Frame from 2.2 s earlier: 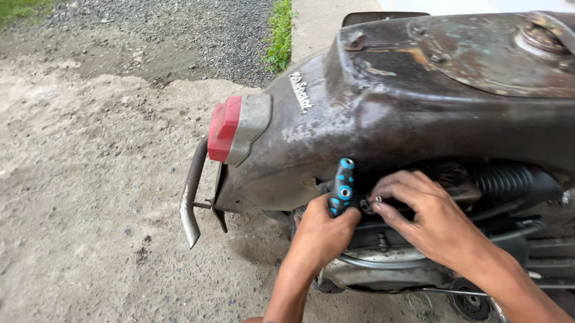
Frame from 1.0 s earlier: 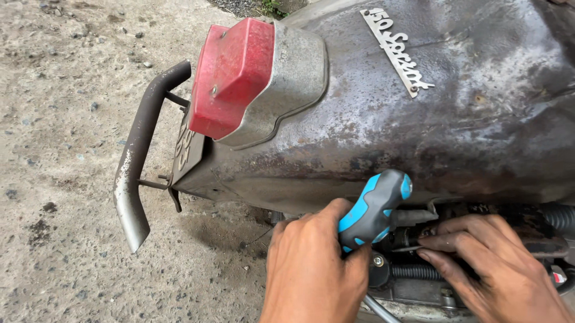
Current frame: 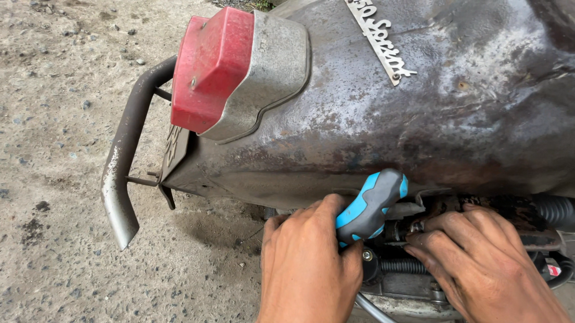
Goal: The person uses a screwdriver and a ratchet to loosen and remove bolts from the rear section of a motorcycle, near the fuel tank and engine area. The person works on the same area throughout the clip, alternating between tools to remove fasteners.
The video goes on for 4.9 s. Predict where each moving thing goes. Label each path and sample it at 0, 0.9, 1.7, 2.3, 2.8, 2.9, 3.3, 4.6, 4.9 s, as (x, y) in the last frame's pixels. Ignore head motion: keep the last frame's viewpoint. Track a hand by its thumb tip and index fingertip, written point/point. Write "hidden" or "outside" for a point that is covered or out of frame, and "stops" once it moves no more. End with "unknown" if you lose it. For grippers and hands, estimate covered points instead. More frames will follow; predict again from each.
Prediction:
blue and black screwdriver: (369, 208) (367, 206) (403, 232) (403, 223) (391, 215) (388, 214) (395, 211) (400, 215) (401, 215)
long metal bolt: (400, 243) (400, 240) (434, 237) hidden hidden hidden hidden hidden hidden
left hand: (357, 245)/(345, 228) (349, 243)/(339, 231) (392, 276)/(389, 269) (406, 266)/(390, 272) (404, 261)/(387, 264) (403, 260)/(390, 263) (413, 265)/(416, 262) (397, 280)/(411, 266) (391, 279)/(410, 269)
right hand: (416, 258)/(417, 250) (411, 249)/(416, 242) (454, 244)/(455, 230) (434, 252)/(431, 236) (439, 249)/(439, 236) (443, 249)/(439, 236) (445, 239)/(445, 229) (450, 237)/(455, 231) (454, 240)/(458, 235)

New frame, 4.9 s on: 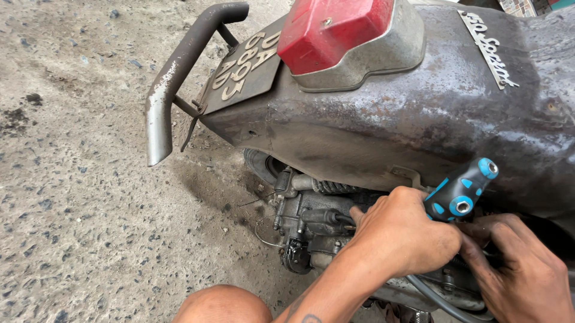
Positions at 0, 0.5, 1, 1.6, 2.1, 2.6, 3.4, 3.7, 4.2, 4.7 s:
blue and black screwdriver: (459, 192) (457, 190) (450, 198) (461, 199) (451, 211) (428, 211) (455, 210) (453, 211) (450, 211) (450, 207)
long metal bolt: hidden hidden (544, 249) (560, 255) (543, 252) (534, 257) (525, 252) (487, 224) (460, 226) hidden
rusty metal air box cover: (492, 230) (492, 230) (492, 230) (496, 232) (500, 229) (521, 224) (570, 224) stops
left hand: (441, 240)/(446, 242) (443, 237)/(443, 239) (441, 238)/(435, 245) (461, 240)/(448, 243) (448, 248)/(453, 251) (427, 238)/(421, 238) (443, 243)/(424, 247) (439, 245)/(428, 251) (435, 248)/(429, 247) (436, 245)/(431, 239)
right hand: (464, 238)/(467, 235) (463, 233)/(464, 227) outside/(566, 248) (574, 257)/(557, 259) (561, 252)/(539, 252) (564, 255)/(537, 259) (567, 255)/(542, 260) (505, 236)/(500, 228) (476, 235)/(472, 224) (456, 237)/(451, 222)

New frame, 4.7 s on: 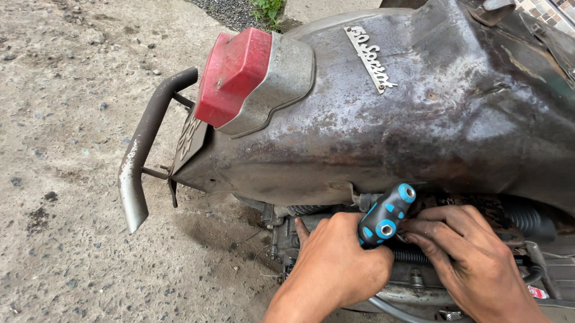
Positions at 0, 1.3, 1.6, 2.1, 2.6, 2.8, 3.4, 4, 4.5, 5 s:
blue and black screwdriver: (385, 216) (386, 221) (386, 220) (384, 220) (384, 218) (381, 217) (380, 217) (384, 220) (389, 222) (408, 239)
left hand: (373, 260)/(381, 251) (370, 264)/(382, 256) (371, 264)/(380, 259) (374, 262)/(378, 258) (373, 259)/(372, 260) (374, 256)/(370, 257) (373, 255)/(370, 254) (375, 259)/(368, 260) (383, 261)/(375, 260) (480, 256)/(437, 247)
right hand: (414, 241)/(407, 227) (410, 246)/(406, 234) (405, 246)/(408, 235) (399, 243)/(413, 236) (400, 242)/(410, 235) (399, 240)/(404, 233) (394, 238)/(406, 236) (391, 233)/(410, 237) (391, 231)/(400, 232) outside/(518, 211)

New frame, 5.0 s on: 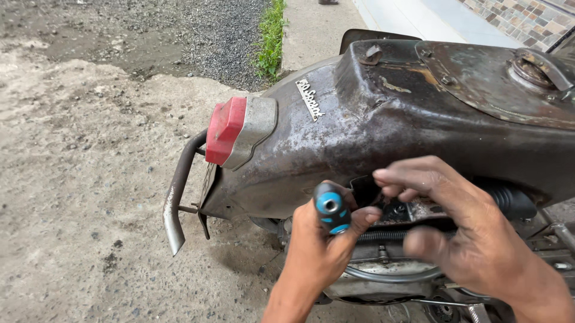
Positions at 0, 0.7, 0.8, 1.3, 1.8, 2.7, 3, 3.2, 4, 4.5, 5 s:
blue and black screwdriver: (332, 211) (401, 185) (401, 184) (390, 185) (388, 181) (394, 170) (386, 181) (393, 177) (407, 188) (408, 199) (458, 183)
left hand: (378, 213)/(352, 213) (400, 216)/(394, 202) (401, 216)/(389, 205) (391, 212)/(380, 203) (384, 208)/(375, 199) (376, 210)/(371, 209) (374, 213)/(369, 216) (375, 214)/(372, 215) (378, 218)/(376, 216) (380, 220)/(376, 219) (365, 227)/(355, 226)
right hand: (415, 244)/(380, 177) (414, 200)/(410, 142) (419, 197)/(414, 140) (412, 191)/(393, 153) (395, 195)/(401, 153) (379, 181)/(397, 131) (386, 195)/(389, 147) (370, 194)/(392, 150) (407, 192)/(409, 148) (405, 210)/(393, 166) (448, 184)/(466, 158)

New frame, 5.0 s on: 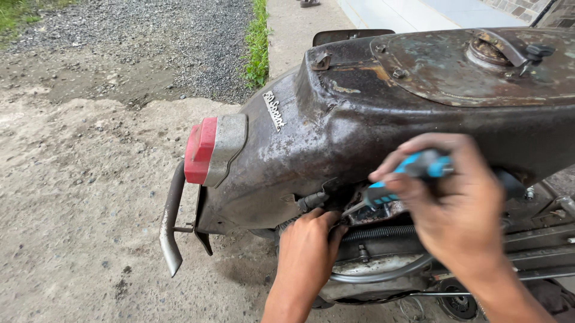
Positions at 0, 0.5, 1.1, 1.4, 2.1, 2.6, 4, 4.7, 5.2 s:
blue and black screwdriver: (400, 179) (531, 175) (549, 173) (551, 174) (409, 180) (368, 193) (330, 174) (359, 179) (351, 182)
left hand: (344, 229)/(335, 229) (340, 227)/(330, 225) (337, 224)/(330, 222) (330, 222)/(329, 220) (333, 221)/(334, 221) (346, 222)/(345, 222) (333, 219)/(331, 221) (350, 218)/(343, 222) (353, 218)/(333, 226)
right hand: (388, 182)/(406, 154) (561, 163)/outside (571, 166)/outside (567, 167)/outside (402, 182)/(406, 149) (373, 199)/(357, 148) (314, 186)/(311, 148) (338, 188)/(370, 152) (347, 181)/(347, 138)

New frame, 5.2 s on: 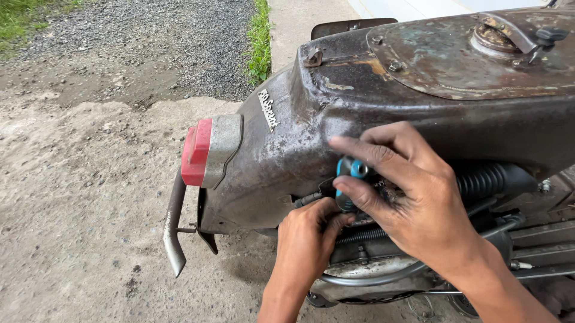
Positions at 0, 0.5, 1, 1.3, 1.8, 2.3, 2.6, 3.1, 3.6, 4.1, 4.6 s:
blue and black screwdriver: (349, 182) (329, 193) (336, 173) (322, 172) (336, 177) (337, 177) (332, 175) (336, 179) (341, 179) (340, 177) (337, 175)
left hand: (354, 218)/(333, 227) (351, 217)/(332, 222) (339, 206)/(329, 213) (327, 206)/(317, 216) (335, 214)/(326, 221) (331, 216)/(325, 219) (328, 214)/(323, 215) (330, 220)/(323, 220) (333, 221)/(321, 224) (330, 217)/(319, 223) (331, 215)/(323, 218)
right hand: (341, 183)/(338, 139) (349, 179)/(335, 166) (356, 231)/(349, 148) (345, 228)/(344, 216) (338, 224)/(356, 226) (344, 228)/(355, 226) (342, 227)/(346, 226) (348, 226)/(355, 217) (348, 224)/(355, 214) (344, 226)/(359, 227) (343, 222)/(350, 211)

